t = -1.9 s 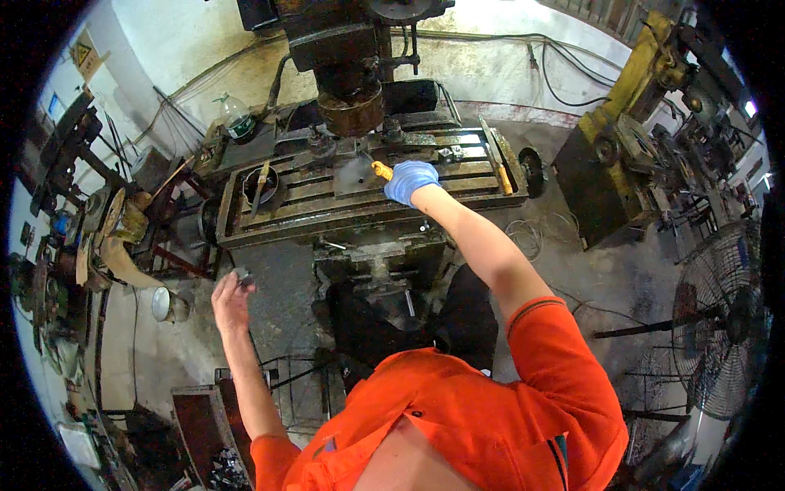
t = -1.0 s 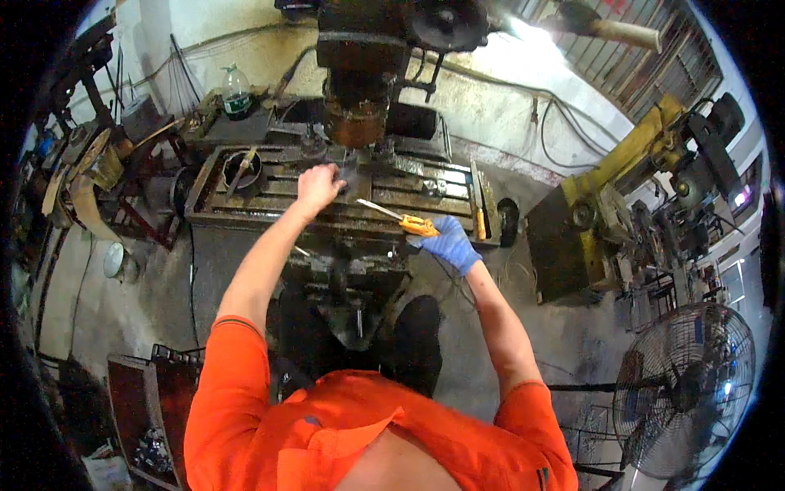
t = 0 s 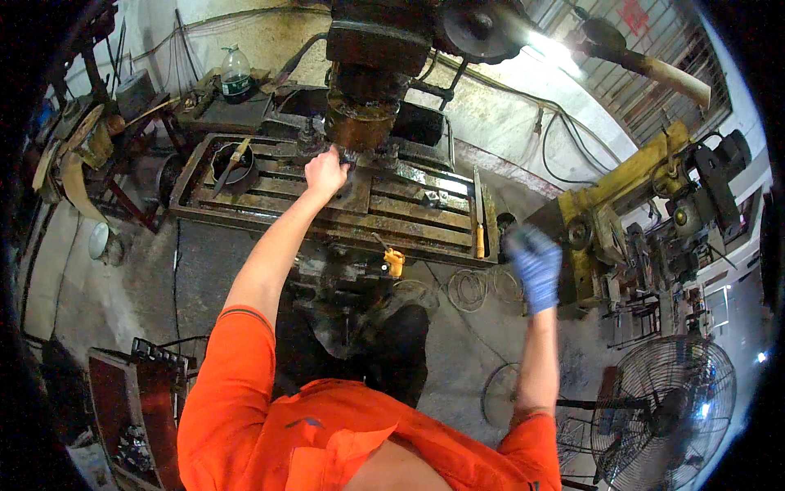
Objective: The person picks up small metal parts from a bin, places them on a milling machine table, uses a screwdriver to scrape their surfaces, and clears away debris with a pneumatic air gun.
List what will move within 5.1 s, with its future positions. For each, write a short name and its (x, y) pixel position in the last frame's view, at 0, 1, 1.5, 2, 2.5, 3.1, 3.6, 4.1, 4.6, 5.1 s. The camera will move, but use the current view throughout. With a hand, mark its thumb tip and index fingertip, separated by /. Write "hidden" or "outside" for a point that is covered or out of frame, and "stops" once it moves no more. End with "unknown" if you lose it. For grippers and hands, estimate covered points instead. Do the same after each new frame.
long machine feed lever: (638, 61) (564, 144) (560, 148) (547, 155) (540, 154) (569, 153) (603, 123) (639, 91) (631, 69) (631, 69)
left hand: (344, 166)/(335, 155) (344, 166)/(333, 157) (291, 192)/(291, 177) (206, 222)/(205, 207) (145, 257)/(143, 246) (106, 417)/(94, 408) (128, 431)/(119, 428) (124, 437)/(123, 435) (118, 433)/(112, 432) (100, 313)/(99, 306)
right hand: (513, 240)/(515, 233) (617, 226)/(593, 203) (611, 230)/(583, 207) (581, 228)/(558, 214) (581, 230)/(559, 208) (603, 199)/(604, 192) (648, 183)/(634, 176) (656, 115)/(653, 110) (536, 238)/(535, 222) (390, 265)/(396, 262)

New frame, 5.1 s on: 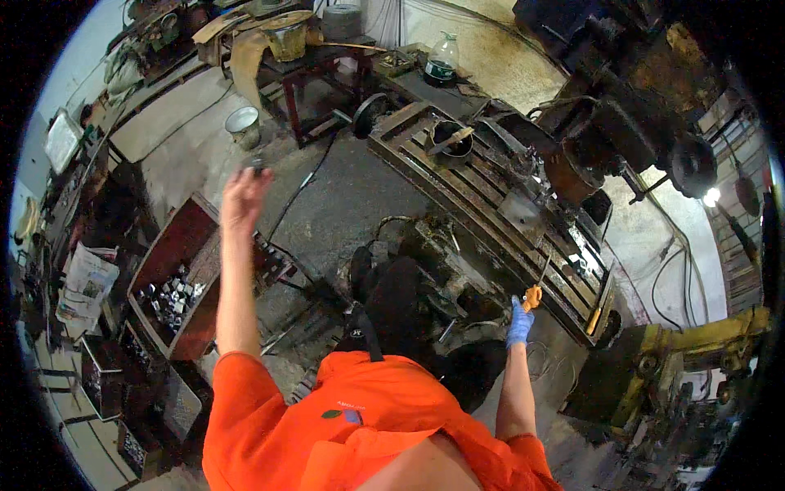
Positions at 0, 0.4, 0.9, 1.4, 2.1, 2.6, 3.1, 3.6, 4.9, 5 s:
yellow air gun: (532, 296) (587, 299) (543, 238) (533, 268) (536, 279) (528, 294) stops
long machine feed lever: (743, 243) (743, 243) (743, 243) (743, 243) (743, 243) (743, 243) (743, 243) (726, 261) (705, 275) (700, 274)
wooden-handled brush: (450, 141) (450, 141) (450, 141) (450, 141) (450, 141) (450, 141) (450, 141) (450, 141) (468, 148) (499, 174)
small metal part: (256, 166) (354, 170) (338, 192) (414, 232) (521, 207) (524, 197) (536, 192) (530, 190) hidden hidden
left hand: (246, 172)/(246, 166) (343, 158)/(345, 158) (329, 187)/(324, 187) (413, 218)/(412, 221) (515, 208)/(520, 199) (520, 203)/(525, 195) (529, 200)/(529, 184) (530, 197)/(526, 185) (455, 156)/(453, 152) (478, 170)/(476, 167)
right hand: (515, 299)/(519, 299) (567, 306)/(578, 298) (537, 254)/(546, 262) (527, 296)/(536, 302) (524, 289)/(531, 289) (532, 336)/(534, 337) (651, 344)/(655, 339) (754, 340)/(751, 310) (711, 355)/(703, 327) (708, 357)/(698, 331)

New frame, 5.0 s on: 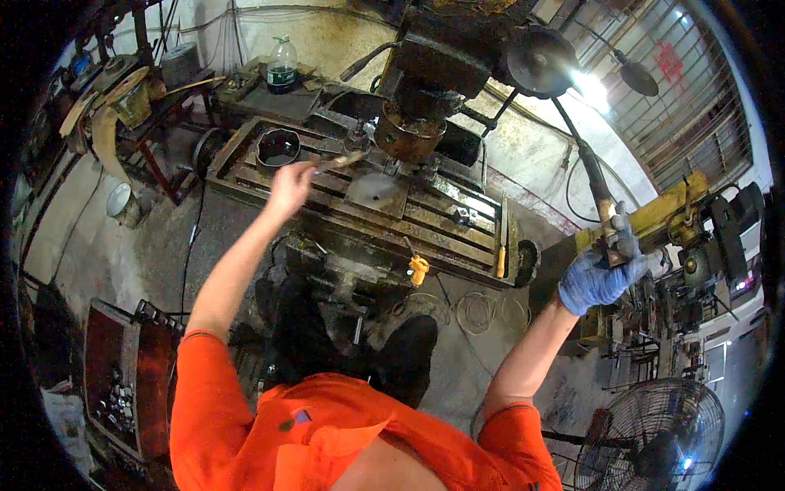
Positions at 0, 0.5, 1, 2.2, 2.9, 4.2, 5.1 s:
yellow air gun: (418, 266) (418, 266) (418, 266) (418, 266) (418, 266) (401, 265) (395, 194)
long machine feed lever: (594, 176) (587, 173) (576, 178) (595, 181) hidden hidden hidden
wooden-handled brush: (339, 162) (374, 168) (387, 183) (379, 181) (382, 165) (276, 148) (276, 148)
left hand: (313, 169)/(313, 165) (364, 168)/(364, 165) (364, 184)/(364, 181) (354, 184)/(353, 177) (360, 169)/(361, 165) (229, 193)/(219, 198) (218, 312)/(218, 313)
right hand: (646, 260)/(620, 236) (637, 267)/(605, 248) (623, 266)/(591, 256) (624, 247)/(621, 221) (678, 179)/(684, 172) (395, 275)/(404, 274) (404, 219)/(408, 219)

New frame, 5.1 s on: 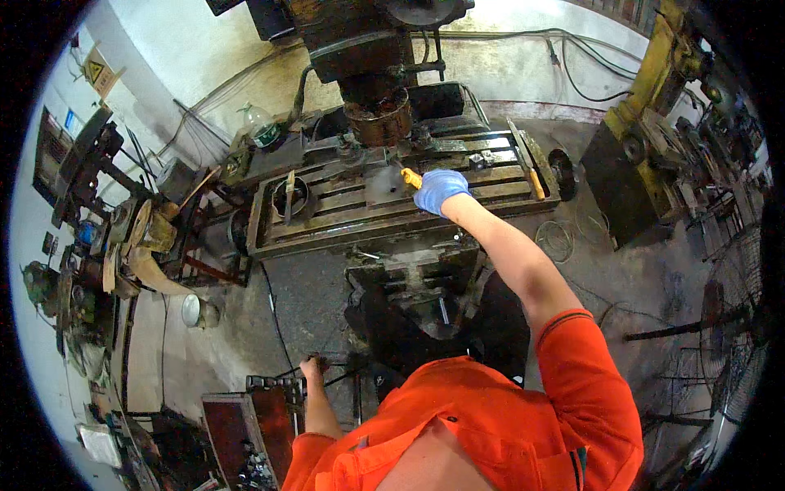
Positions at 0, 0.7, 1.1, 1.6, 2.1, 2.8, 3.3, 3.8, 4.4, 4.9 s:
yellow air gun: (410, 177) (403, 320) (371, 336) (389, 323) (404, 317) (376, 277) (467, 187) (462, 230) stops
long machine feed lever: hidden hidden hidden hidden hidden outside outside outside outside (549, 12)
small metal part: hidden hidden hidden hidden (248, 474) (322, 257) (393, 176) (385, 171) (391, 156) (386, 157)
left hand: (319, 353)/(319, 354) (354, 297)/(358, 292) (296, 354)/(294, 345) (254, 486)/(246, 485) (248, 473)/(241, 471) (317, 253)/(318, 253) (382, 188)/(392, 175) (389, 180)/(381, 168) (391, 164)/(377, 159) (389, 164)/(376, 165)
right hand: (428, 194)/(433, 191) (425, 328)/(446, 317) (402, 339)/(411, 324) (419, 324)/(425, 314) (429, 321)/(434, 311) (398, 281)/(419, 268) (465, 206)/(467, 197) (471, 240)/(477, 233) (564, 152)/(564, 140) (670, 37)/(627, 22)

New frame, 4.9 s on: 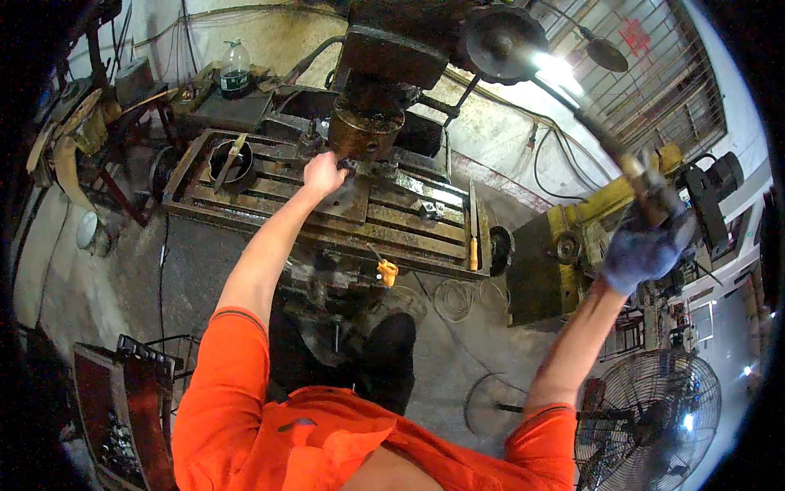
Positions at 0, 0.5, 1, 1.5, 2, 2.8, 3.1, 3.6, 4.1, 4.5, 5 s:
yellow air gun: (386, 270) (386, 270) (386, 270) (386, 270) (386, 270) (386, 270) (386, 270) (386, 270) (392, 268) (432, 255) (368, 196)
long machine feed lever: (607, 141) (571, 163) (561, 172) (550, 178) (565, 188) (599, 178) (613, 174) (644, 127) (650, 112) stops
small metal part: hidden hidden hidden hidden hidden hidden hidden (67, 345) (205, 247) (201, 257) (209, 279)
left hand: (344, 172)/(331, 167) (347, 171)/(336, 163) (302, 206)/(302, 193) (285, 218)/(285, 203) (186, 252)/(185, 237) (105, 452)/(101, 447) (101, 446)/(100, 444) (70, 352)/(69, 336) (198, 241)/(200, 237) (195, 250)/(198, 248) (205, 272)/(205, 272)
right hand: (688, 220)/(663, 190) (622, 242)/(598, 240) (606, 254)/(584, 244) (588, 253)/(563, 239) (589, 247)/(587, 225) (626, 210)/(618, 210) (643, 206)/(646, 195) (689, 174)/(698, 158) (388, 279)/(388, 279) (406, 270)/(415, 261) (371, 214)/(381, 215)

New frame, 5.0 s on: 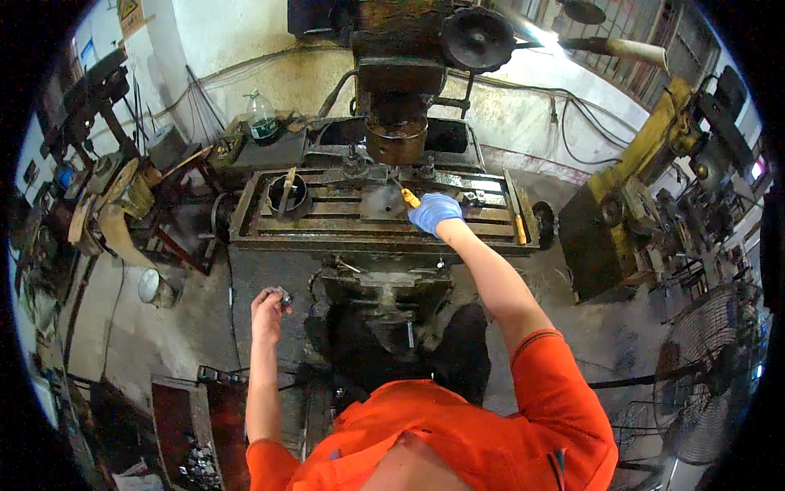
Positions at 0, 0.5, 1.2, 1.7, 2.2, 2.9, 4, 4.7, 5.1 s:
yellow air gun: (410, 198) (426, 216) (455, 245) (445, 261) stops
long machine feed lever: (604, 47) (604, 47) (604, 47) (604, 47) (606, 39) (550, 112) (558, 119) (549, 129) (545, 135)
wooden-handled brush: (286, 193) (286, 193) (286, 193) (286, 193) (286, 193) (286, 193) (376, 176) (385, 186) (389, 193)
small metal part: (283, 298) (346, 252) (389, 189) (390, 179) (388, 177) (378, 177) hidden hidden hidden
left hand: (278, 293)/(279, 293) (343, 249)/(345, 249) (379, 199)/(380, 189) (391, 187)/(387, 177) (390, 184)/(377, 177) (375, 185)/(365, 172) (362, 181)/(361, 179) (368, 194)/(367, 190) (369, 204)/(369, 200)
right hand: (416, 213)/(426, 213) (430, 235)/(445, 238) (442, 260)/(449, 256) (485, 275)/(488, 273) (685, 63)/(663, 37) (627, 178)/(604, 173) (629, 172)/(605, 170) (612, 185)/(584, 178) (599, 194)/(579, 202)

